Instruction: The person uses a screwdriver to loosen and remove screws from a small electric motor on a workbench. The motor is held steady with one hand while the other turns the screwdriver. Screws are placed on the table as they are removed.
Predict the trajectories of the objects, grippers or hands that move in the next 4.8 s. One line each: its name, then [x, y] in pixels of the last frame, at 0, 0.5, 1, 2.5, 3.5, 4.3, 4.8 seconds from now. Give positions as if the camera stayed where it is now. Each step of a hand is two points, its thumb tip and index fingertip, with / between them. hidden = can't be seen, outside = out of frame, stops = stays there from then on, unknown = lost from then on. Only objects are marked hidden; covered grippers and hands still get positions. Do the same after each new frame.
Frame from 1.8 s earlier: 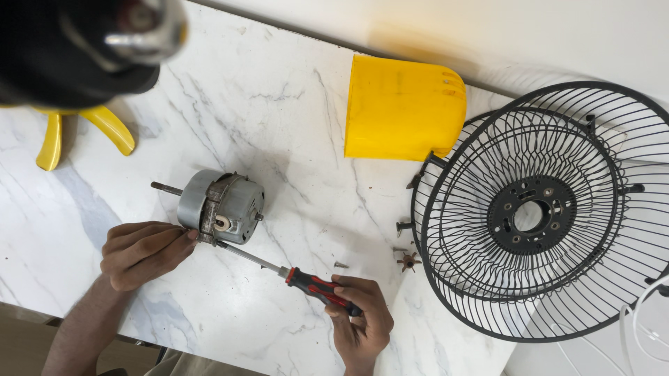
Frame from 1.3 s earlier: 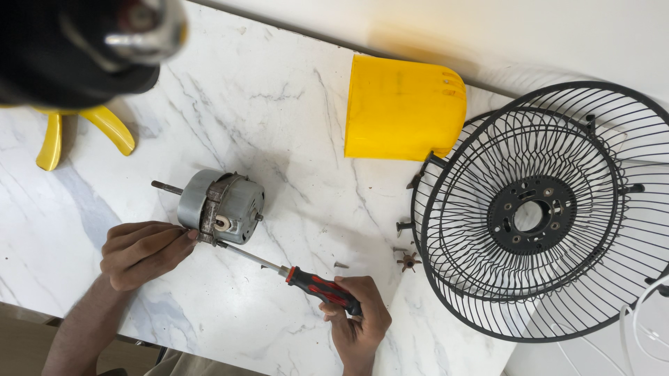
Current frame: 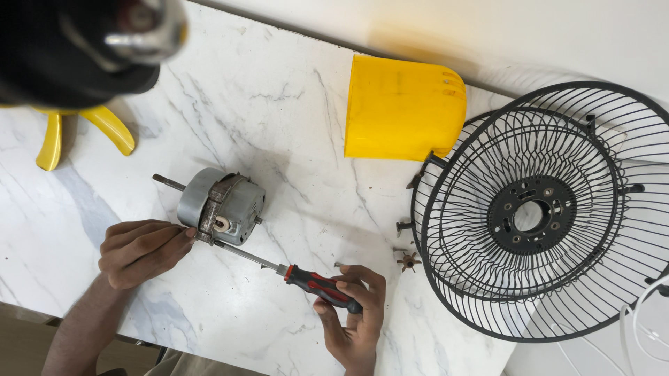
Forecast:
right hand: [317, 303]/[343, 285] [312, 302]/[330, 284] [309, 302]/[328, 283] [313, 299]/[319, 291] [320, 298]/[320, 302] [312, 303]/[327, 284] [308, 309]/[332, 278]

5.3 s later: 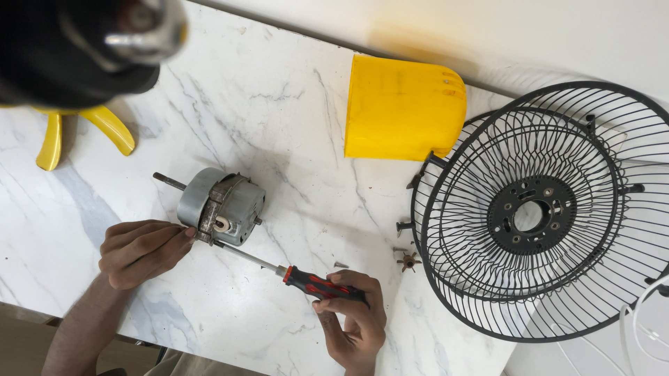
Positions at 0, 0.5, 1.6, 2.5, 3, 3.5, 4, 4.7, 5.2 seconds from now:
right hand: [316, 304]/[329, 298] [328, 299]/[339, 281] [317, 298]/[325, 292] [315, 297]/[328, 283] [307, 305]/[328, 278] [326, 295]/[334, 274] [315, 300]/[323, 299] [320, 297]/[336, 284] [315, 298]/[330, 288]

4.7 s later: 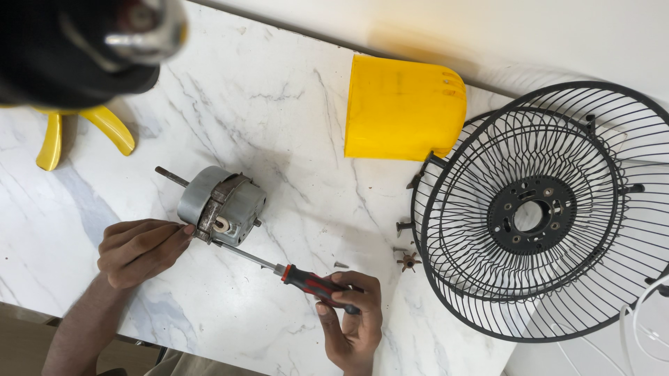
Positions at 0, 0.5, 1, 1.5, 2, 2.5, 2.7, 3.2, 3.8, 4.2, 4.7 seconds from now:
right hand: [320, 297]/[337, 284] [316, 298]/[330, 288] [314, 310]/[331, 291] [315, 307]/[333, 291] [312, 298]/[333, 278] [314, 307]/[335, 283] [310, 309]/[337, 291] [310, 304]/[345, 277] [320, 306]/[336, 284] [315, 301]/[337, 273] [316, 299]/[334, 278]

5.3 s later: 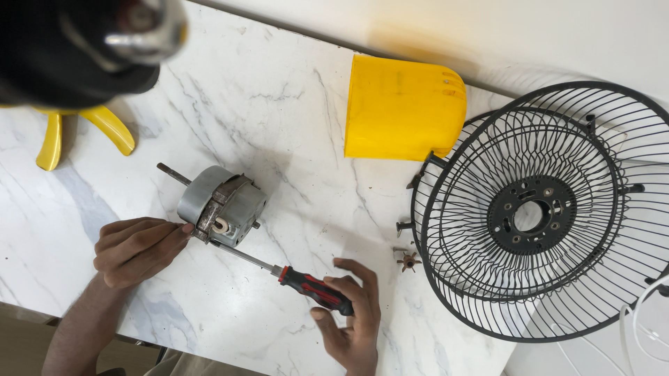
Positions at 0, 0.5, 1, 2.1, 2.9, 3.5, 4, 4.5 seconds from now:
right hand: [315, 310]/[331, 284] [303, 310]/[329, 276] [316, 296]/[334, 277] [332, 285]/[341, 270] [337, 291]/[346, 280] [322, 287]/[345, 275] [320, 289]/[343, 271] [316, 296]/[339, 282]

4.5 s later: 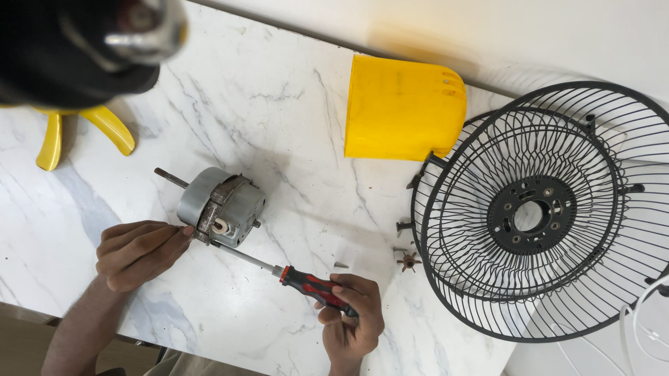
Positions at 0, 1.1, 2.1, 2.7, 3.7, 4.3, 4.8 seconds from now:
right hand: [317, 296]/[339, 281] [311, 310]/[337, 299] [299, 304]/[340, 278] [319, 308]/[340, 300] [307, 296]/[338, 275] [325, 285]/[342, 271] [317, 315]/[340, 288]

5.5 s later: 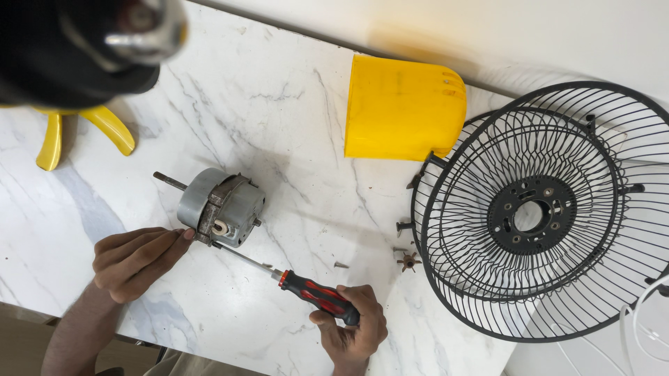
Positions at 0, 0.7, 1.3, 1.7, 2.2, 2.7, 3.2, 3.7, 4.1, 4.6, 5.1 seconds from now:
right hand: [305, 303]/[345, 276] [305, 307]/[338, 288] [312, 301]/[339, 287] [322, 292]/[349, 277] [315, 306]/[341, 294] [319, 304]/[342, 295] [319, 302]/[343, 287] [319, 286]/[342, 274] [316, 289]/[341, 276] [307, 294]/[342, 275] [298, 310]/[336, 279]

